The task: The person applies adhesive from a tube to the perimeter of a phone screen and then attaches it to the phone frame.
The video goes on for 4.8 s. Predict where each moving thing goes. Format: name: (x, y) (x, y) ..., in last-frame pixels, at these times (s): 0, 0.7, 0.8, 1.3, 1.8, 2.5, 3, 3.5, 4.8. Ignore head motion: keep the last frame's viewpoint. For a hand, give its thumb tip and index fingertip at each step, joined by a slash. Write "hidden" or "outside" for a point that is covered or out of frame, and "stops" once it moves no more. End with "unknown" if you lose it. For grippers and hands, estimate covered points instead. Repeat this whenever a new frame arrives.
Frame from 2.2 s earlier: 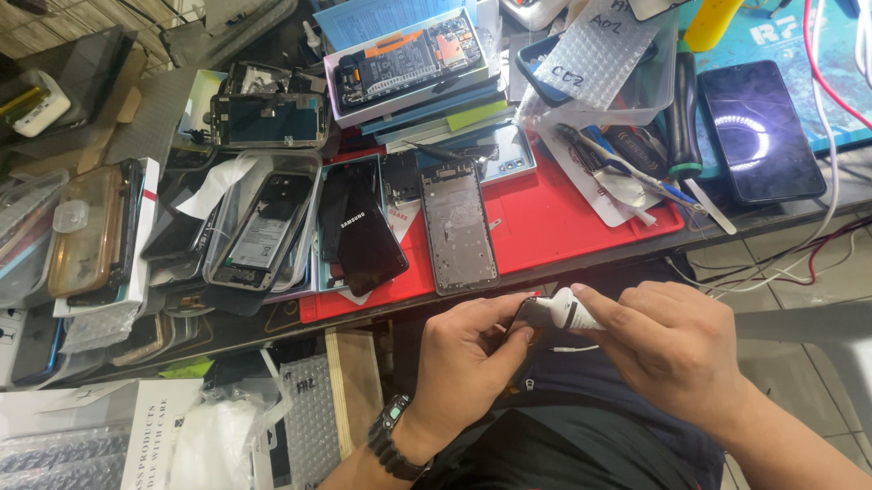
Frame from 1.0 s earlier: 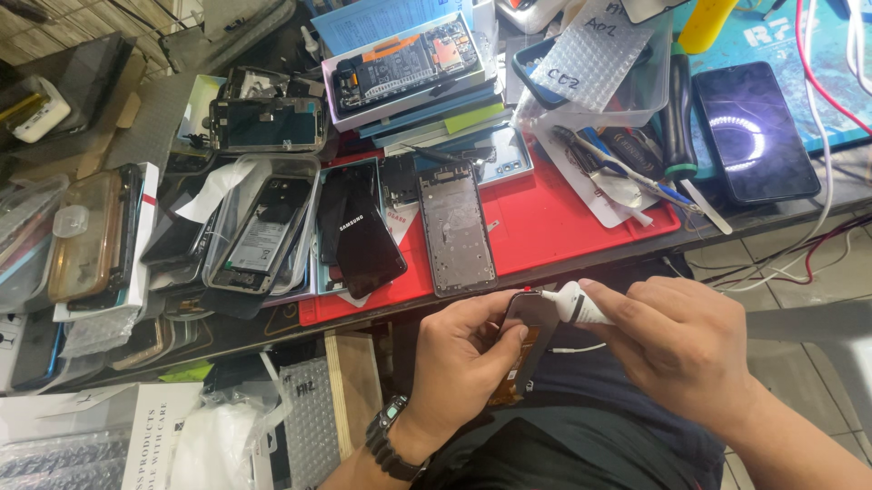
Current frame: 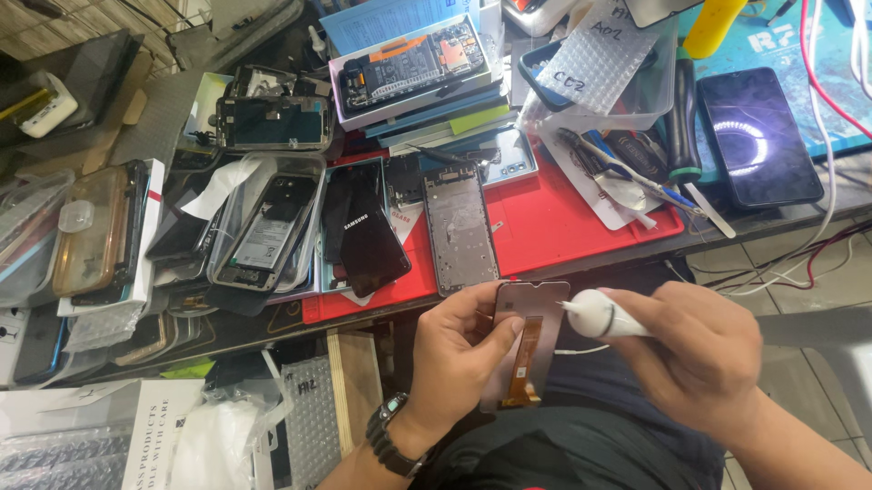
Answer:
white adhesive tube: (610, 318) (628, 319) (628, 318) (595, 294) (589, 293) (586, 297) (593, 299) (599, 297) (606, 294)
right hand: (604, 330)/(610, 289) (617, 331)/(628, 291) (617, 331)/(627, 292) (600, 314)/(598, 273) (590, 316)/(588, 272) (591, 319)/(587, 275) (598, 319)/(595, 280) (608, 315)/(603, 278) (608, 313)/(607, 272)

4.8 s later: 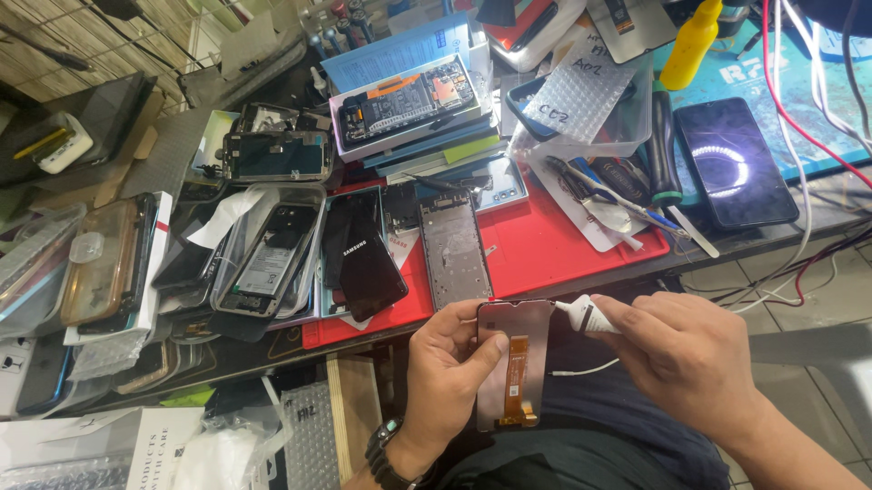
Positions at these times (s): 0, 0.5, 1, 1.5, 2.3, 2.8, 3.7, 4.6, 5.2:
white adhesive tube: (593, 317) (594, 318) (594, 320) (591, 328) (587, 339) (588, 350) (592, 364) (594, 372) (599, 373)
phone screen with orange flex cable: (512, 365) (521, 366) (530, 360) (530, 356) (519, 349) (511, 345) (501, 339) (485, 329) (479, 326)
left hand: (502, 338)/(502, 306) (507, 341)/(498, 306) (511, 344)/(496, 308) (509, 342)/(494, 310) (494, 330)/(475, 301) (483, 327)/(466, 297) (471, 322)/(451, 295) (452, 314)/(428, 287) (445, 310)/(422, 284)
right hand: (596, 335)/(593, 296) (598, 335)/(595, 298) (598, 336)/(594, 302) (592, 345)/(592, 309) (594, 355)/(586, 320) (593, 369)/(589, 331) (605, 380)/(592, 345) (610, 389)/(596, 351) (613, 390)/(601, 354)

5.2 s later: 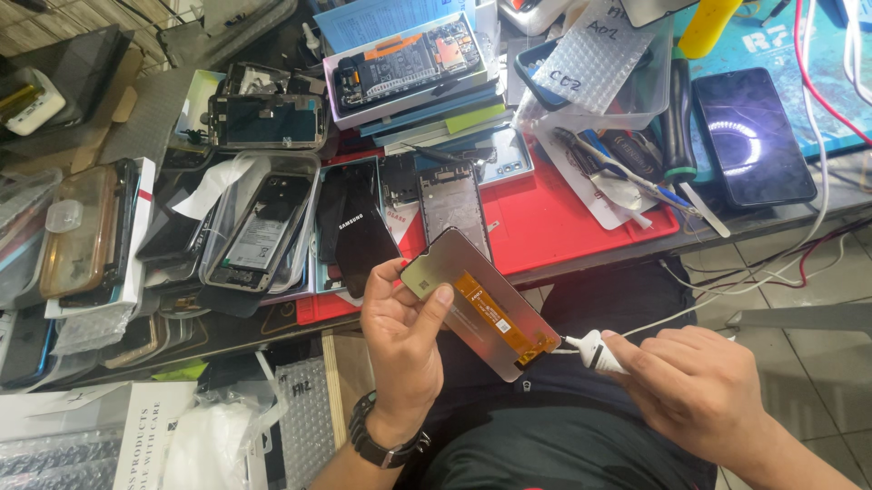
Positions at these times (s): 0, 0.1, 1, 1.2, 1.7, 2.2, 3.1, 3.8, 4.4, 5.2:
white adhesive tube: (602, 354) (603, 354) (605, 352) (605, 352) (605, 355) (602, 356) (597, 359) (604, 353) (616, 359) (685, 113)
right hand: (616, 371)/(606, 335) (616, 372)/(606, 335) (620, 370)/(608, 334) (621, 369)/(607, 333) (620, 369)/(608, 333) (620, 369)/(606, 335) (616, 374)/(599, 337) (617, 371)/(606, 333) (626, 371)/(624, 331) (723, 97)/(718, 96)

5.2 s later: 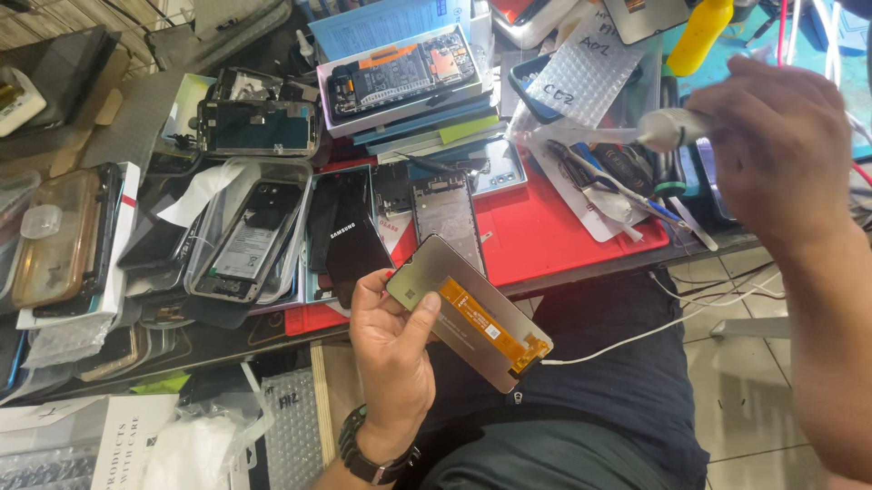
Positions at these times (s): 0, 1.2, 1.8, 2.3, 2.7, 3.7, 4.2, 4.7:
white adhesive tube: (677, 128) (627, 132) stops
phone screen with orange flex cable: (470, 314) (484, 323) (590, 376) (641, 362) (669, 333) (677, 299) (663, 257) (649, 271)
gray phone frame: (446, 218) (446, 218) (446, 218) (446, 218) (461, 217) (525, 259) (524, 252) (518, 245)
left hand: (429, 298)/(404, 272) (443, 302)/(419, 272) (558, 339)/(541, 298) (520, 225)/(467, 180) (502, 237)/(418, 188) (489, 313)/(469, 225) (492, 297)/(453, 226) (517, 280)/(455, 193)
right hand: (713, 114)/(709, 113) (687, 238)/(672, 218) (647, 378)/(558, 365) (697, 394)/(601, 336) (710, 371)/(631, 302) (698, 326)/(648, 268) (682, 283)/(645, 231) (673, 292)/(632, 247)

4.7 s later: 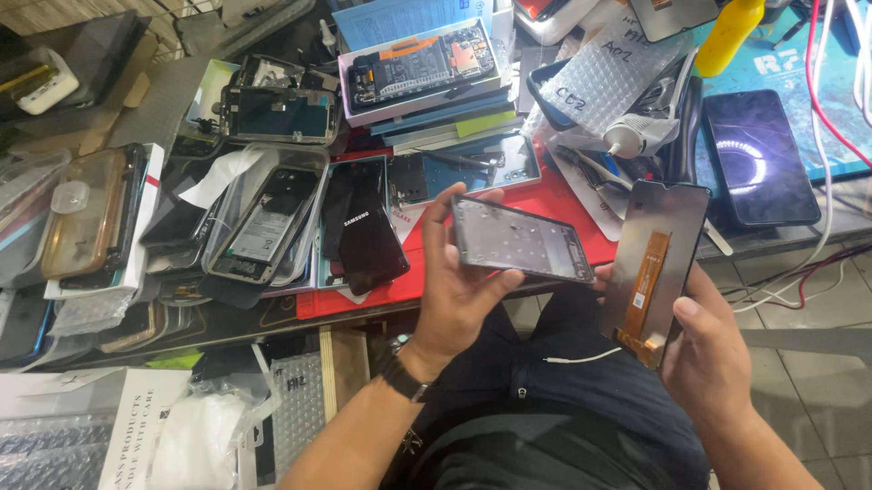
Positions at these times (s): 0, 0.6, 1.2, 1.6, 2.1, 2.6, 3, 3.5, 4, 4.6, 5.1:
phone screen with orange flex cable: (653, 272) (625, 334) (622, 334) (574, 338) (590, 334) (603, 317) (614, 312) (622, 313) (634, 339) (606, 343) (597, 346)
gray phone frame: (522, 241) (477, 282) (473, 291) (465, 287) (481, 283) (521, 330) (521, 335) (530, 342) (507, 329) (475, 297) (480, 308)
left hand: (520, 276)/(462, 187) (452, 277)/(468, 223) (461, 280)/(476, 241) (418, 272)/(468, 229) (446, 283)/(450, 219) (483, 323)/(505, 231) (477, 323)/(501, 227) (475, 324)/(513, 229) (450, 317)/(488, 223) (431, 311)/(431, 208) (444, 333)/(431, 216)
right hand: (675, 295)/(638, 248) (644, 386)/(608, 309) (637, 387)/(615, 307) (598, 396)/(585, 288) (610, 368)/(618, 250) (620, 369)/(656, 238) (629, 363)/(679, 226) (643, 365)/(689, 229) (644, 395)/(723, 251) (624, 404)/(708, 266) (619, 408)/(702, 269)

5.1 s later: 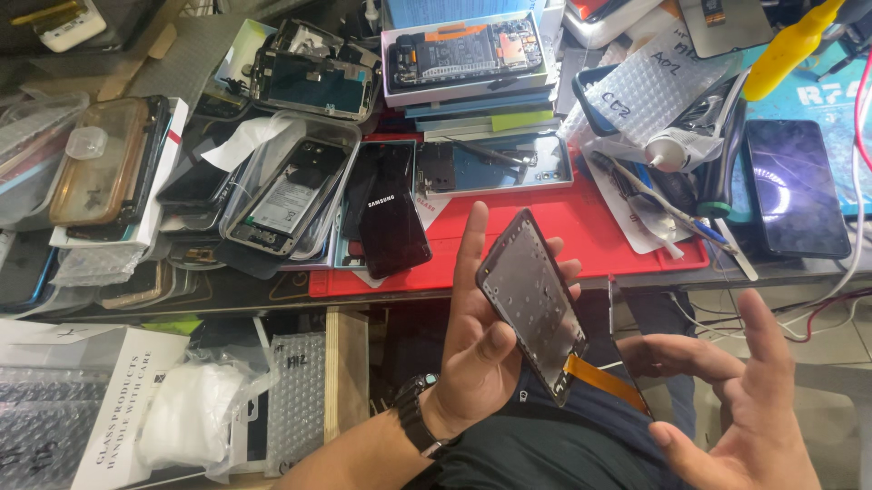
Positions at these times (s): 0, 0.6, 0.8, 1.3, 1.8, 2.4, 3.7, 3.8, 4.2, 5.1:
phone screen with orange flex cable: (631, 357) (621, 340) (621, 329) (596, 317) (577, 316) (571, 319) (568, 324) (568, 324) (571, 325) (588, 332)
gray phone frame: (531, 306) (556, 321) (554, 323) (557, 328) (554, 326) (547, 323) (539, 315) (539, 315) (538, 316) (574, 335)
left hand: (501, 328)/(478, 205) (547, 360)/(508, 224) (552, 360)/(529, 239) (553, 364)/(533, 253) (557, 364)/(537, 259) (556, 364)/(536, 256) (557, 365)/(548, 260) (559, 364)/(548, 260) (561, 365)/(550, 263) (570, 367)/(571, 263)
right hand: (648, 421)/(753, 291) (626, 397)/(726, 271) (621, 386)/(719, 261) (613, 382)/(699, 253) (595, 384)/(666, 250) (590, 386)/(655, 251) (585, 397)/(618, 283) (584, 397)/(613, 286) (583, 396)/(597, 299) (583, 385)/(594, 323)

